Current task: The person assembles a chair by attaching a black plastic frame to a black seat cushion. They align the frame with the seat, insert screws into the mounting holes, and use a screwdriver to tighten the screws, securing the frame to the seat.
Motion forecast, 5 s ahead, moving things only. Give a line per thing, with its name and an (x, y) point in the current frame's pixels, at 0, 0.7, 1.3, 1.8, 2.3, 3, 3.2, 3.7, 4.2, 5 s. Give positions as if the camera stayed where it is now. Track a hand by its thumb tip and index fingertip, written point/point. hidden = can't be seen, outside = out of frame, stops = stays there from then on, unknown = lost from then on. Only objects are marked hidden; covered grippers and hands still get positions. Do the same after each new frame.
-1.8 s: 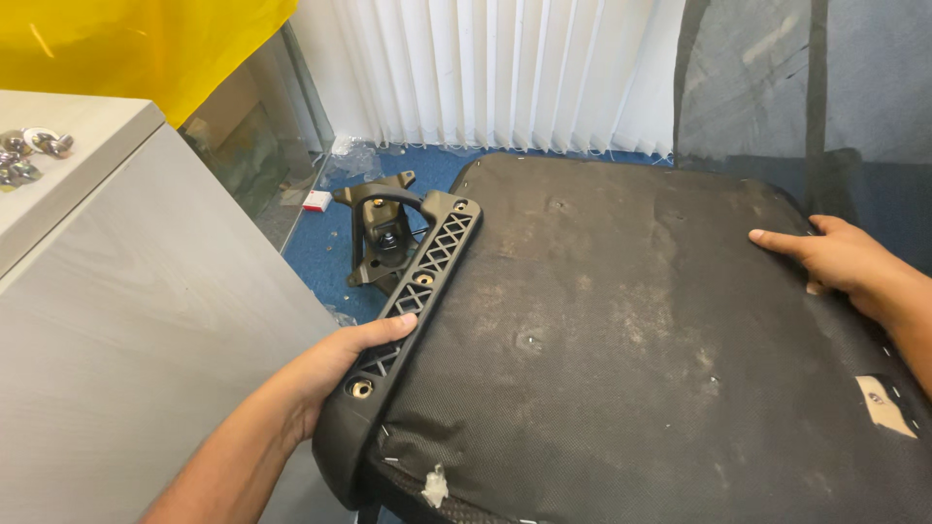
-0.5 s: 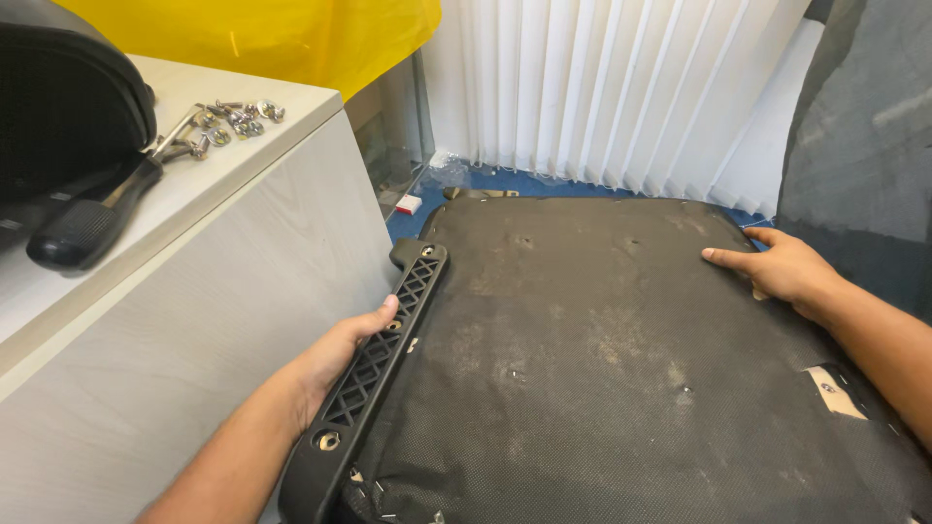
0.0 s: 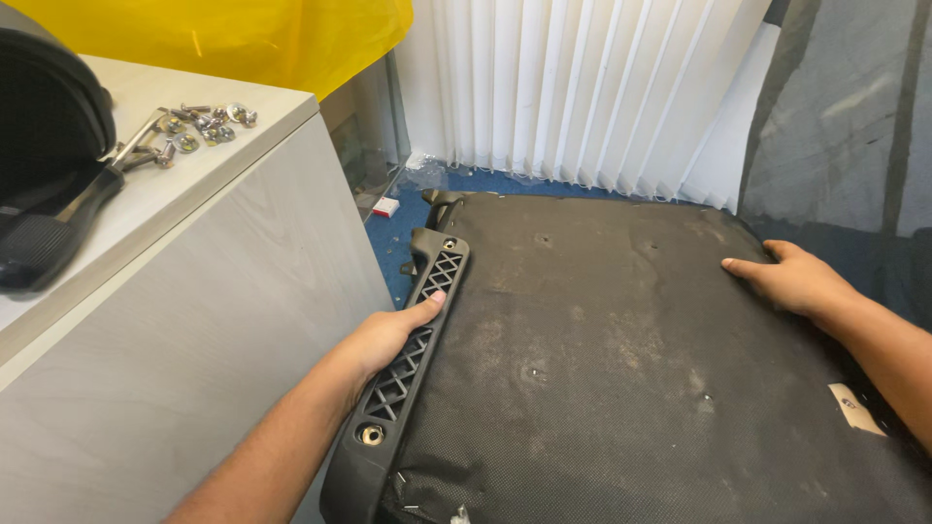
black seat cushion: (633, 364) (653, 367) (653, 367) (653, 367) (653, 367) (653, 367) (653, 367) (670, 370) (676, 376) (615, 343)
black plastic armrest frame: (419, 327) (455, 328) (463, 316) (455, 324) (455, 313) (460, 318) (468, 321) (472, 321) (480, 312) (470, 310)
left hand: (440, 295)/(445, 336) (448, 281)/(485, 311) (393, 374)/(445, 377) (377, 414)/(437, 379) (407, 482)/(403, 387) (413, 477)/(382, 386) (425, 481)/(392, 386) (484, 513)/(399, 378) (463, 480)/(404, 362) (447, 429)/(395, 366)
right hand: (719, 265)/(765, 245) (473, 385)/(437, 334) (465, 390)/(420, 339) (461, 408)/(410, 360) (463, 374)/(426, 326) (493, 312)/(490, 294) (500, 319)/(497, 296) (735, 299)/(787, 286) (887, 381)/(891, 426) (520, 358)/(494, 322)

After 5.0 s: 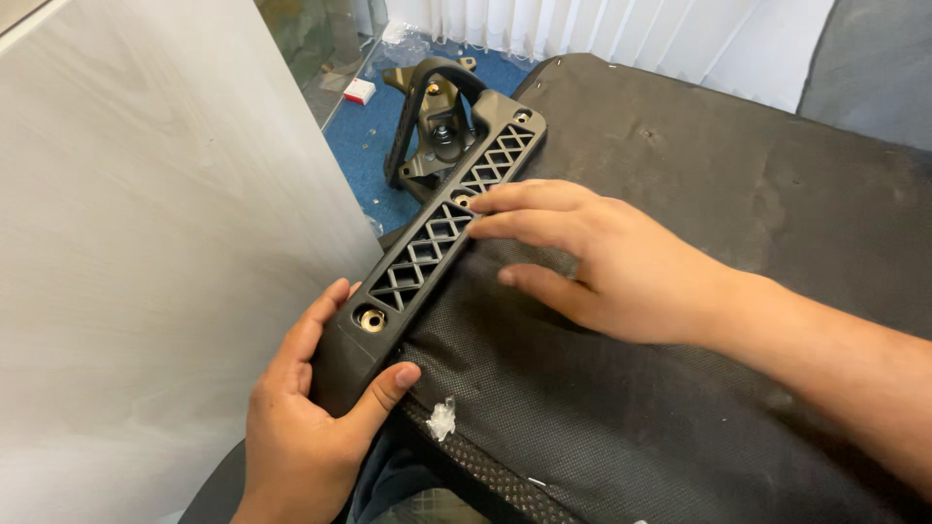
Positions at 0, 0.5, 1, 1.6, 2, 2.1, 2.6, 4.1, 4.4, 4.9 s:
left hand: (414, 368)/(350, 287) (400, 385)/(343, 298) (416, 403)/(341, 305) (406, 400)/(337, 312) (419, 383)/(343, 295) (422, 385)/(343, 297) (413, 376)/(347, 291) (392, 355)/(347, 281) (399, 353)/(351, 282) (389, 355)/(345, 285)
right hand: (512, 283)/(480, 233) (432, 315)/(399, 290) (431, 316)/(406, 294) (431, 318)/(406, 301) (438, 302)/(415, 283) (439, 304)/(415, 285) (440, 301)/(419, 288) (478, 230)/(458, 207) stops

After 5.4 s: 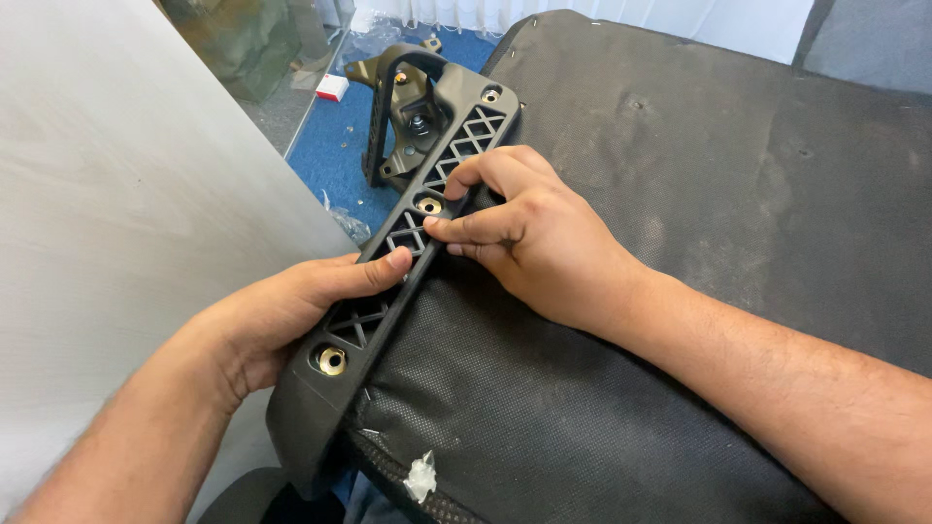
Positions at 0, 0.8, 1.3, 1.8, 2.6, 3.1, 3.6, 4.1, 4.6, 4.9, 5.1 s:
black plastic armrest frame: (418, 227) (416, 227) (418, 229) (418, 231) (419, 230) (422, 227) (409, 243) (409, 231) stops
left hand: (403, 256)/(422, 283) (409, 271)/(424, 286) (411, 272)/(422, 289) (411, 275)/(423, 291) (390, 274)/(415, 296) (400, 273)/(420, 295) stops
right hand: (452, 250)/(426, 230) (490, 201)/(464, 158) (484, 197)/(473, 165) (485, 199)/(472, 168) (477, 206)/(470, 169) (479, 195)/(470, 166) (285, 158)/(295, 153) (197, 45)/(207, 38) outside outside outside

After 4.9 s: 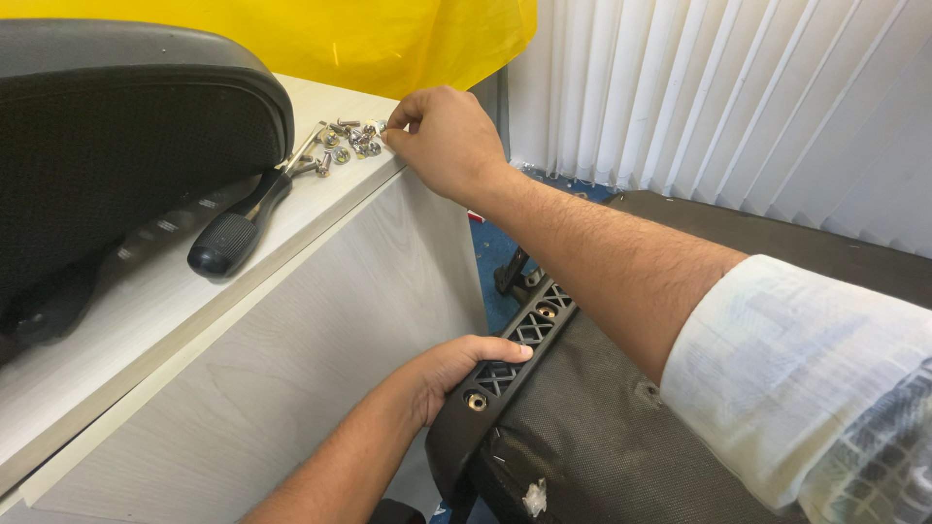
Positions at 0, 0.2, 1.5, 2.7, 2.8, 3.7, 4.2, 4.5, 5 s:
black plastic armrest frame: (536, 323) (534, 325) (552, 314) (553, 317) (550, 316) (543, 319) (547, 324) (546, 322) (553, 313)
silver screw: (384, 131) (389, 128) (518, 366) (497, 390) (490, 390) (480, 389) (484, 394) stops
left hand: (521, 355)/(529, 374) (520, 354)/(527, 375) (546, 343)/(555, 364) (525, 339)/(533, 367) (525, 339)/(535, 367) (521, 342)/(538, 364) (457, 296)/(482, 292) (459, 305)/(482, 306) (482, 309)/(482, 321)
right hand: (391, 138)/(398, 135) (390, 122)/(401, 123) (528, 353)/(518, 348) (495, 381)/(511, 383) (490, 382)/(503, 384) (491, 387)/(485, 381) (378, 362)/(376, 354) (328, 348)/(329, 340) (290, 302)/(290, 292)

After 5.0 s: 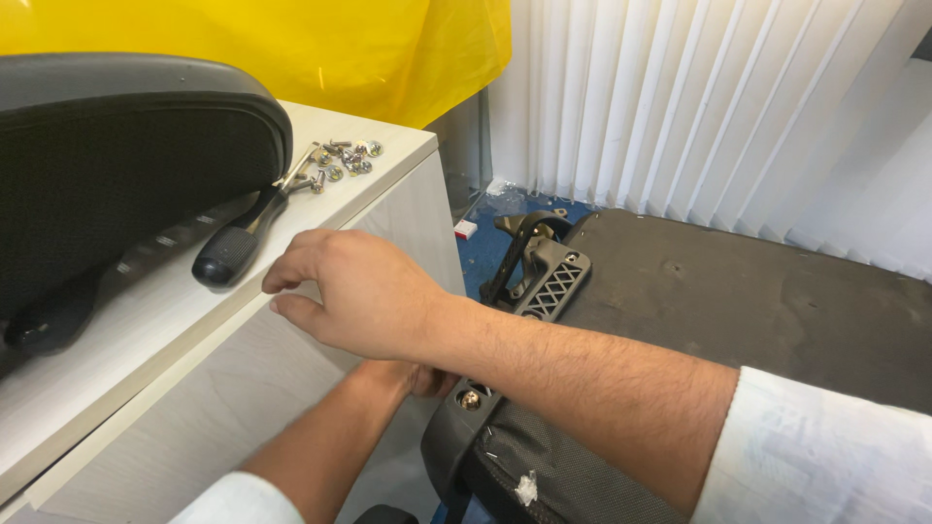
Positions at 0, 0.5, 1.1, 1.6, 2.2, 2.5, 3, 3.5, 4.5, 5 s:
black plastic armrest frame: (532, 313) (539, 300) (496, 372) (494, 377) (510, 327) (516, 328) (529, 322) stops
black-handled screwdriver: (250, 226) (220, 247) (230, 257) (249, 249) (614, 212) (586, 256) (572, 242) (574, 237) (547, 242) (515, 244)
left hand: (464, 312)/(464, 324) (464, 289)/(462, 303) (500, 337)/(489, 349) (501, 339)/(495, 356) (498, 351)/(511, 360) (512, 343)/(517, 353) stops
right hand: (277, 305)/(277, 296) (245, 284)/(230, 257) (256, 263)/(186, 243) (267, 263)/(210, 234) (614, 222)/(634, 177) (593, 244)/(602, 218) (598, 237)/(576, 181) (562, 213)/(600, 149) (536, 210)/(576, 149) (514, 192)/(518, 130)

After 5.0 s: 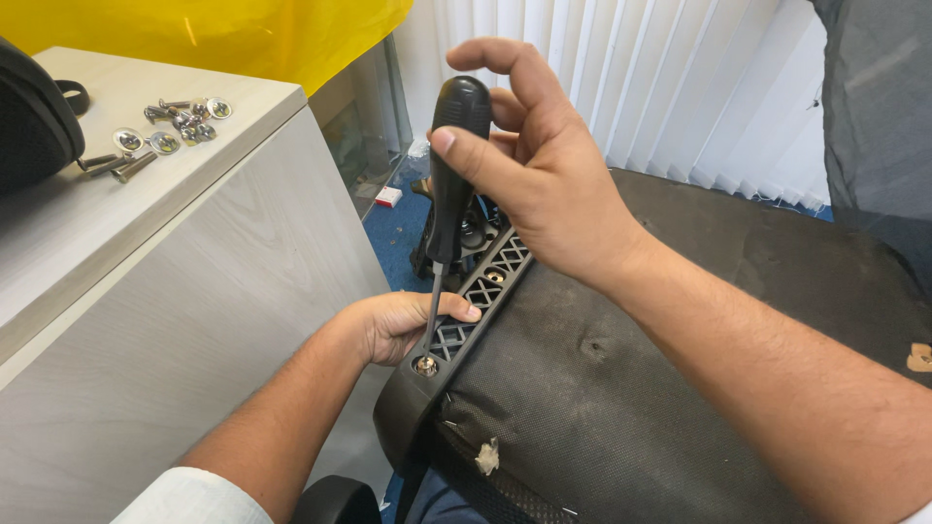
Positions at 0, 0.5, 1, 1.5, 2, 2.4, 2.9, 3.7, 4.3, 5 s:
black-handled screwdriver: (450, 204) (419, 208) (437, 208) (422, 211) (412, 214) (434, 218) (425, 218) (424, 223) (431, 231) (419, 227)
right hand: (448, 143)/(448, 65) (375, 132)/(371, 83) (406, 136)/(387, 91) (391, 136)/(362, 89) (380, 132)/(367, 108) (411, 108)/(376, 78) (406, 123)/(353, 63) (388, 144)/(379, 122) (400, 169)/(379, 93) (406, 181)/(354, 85)

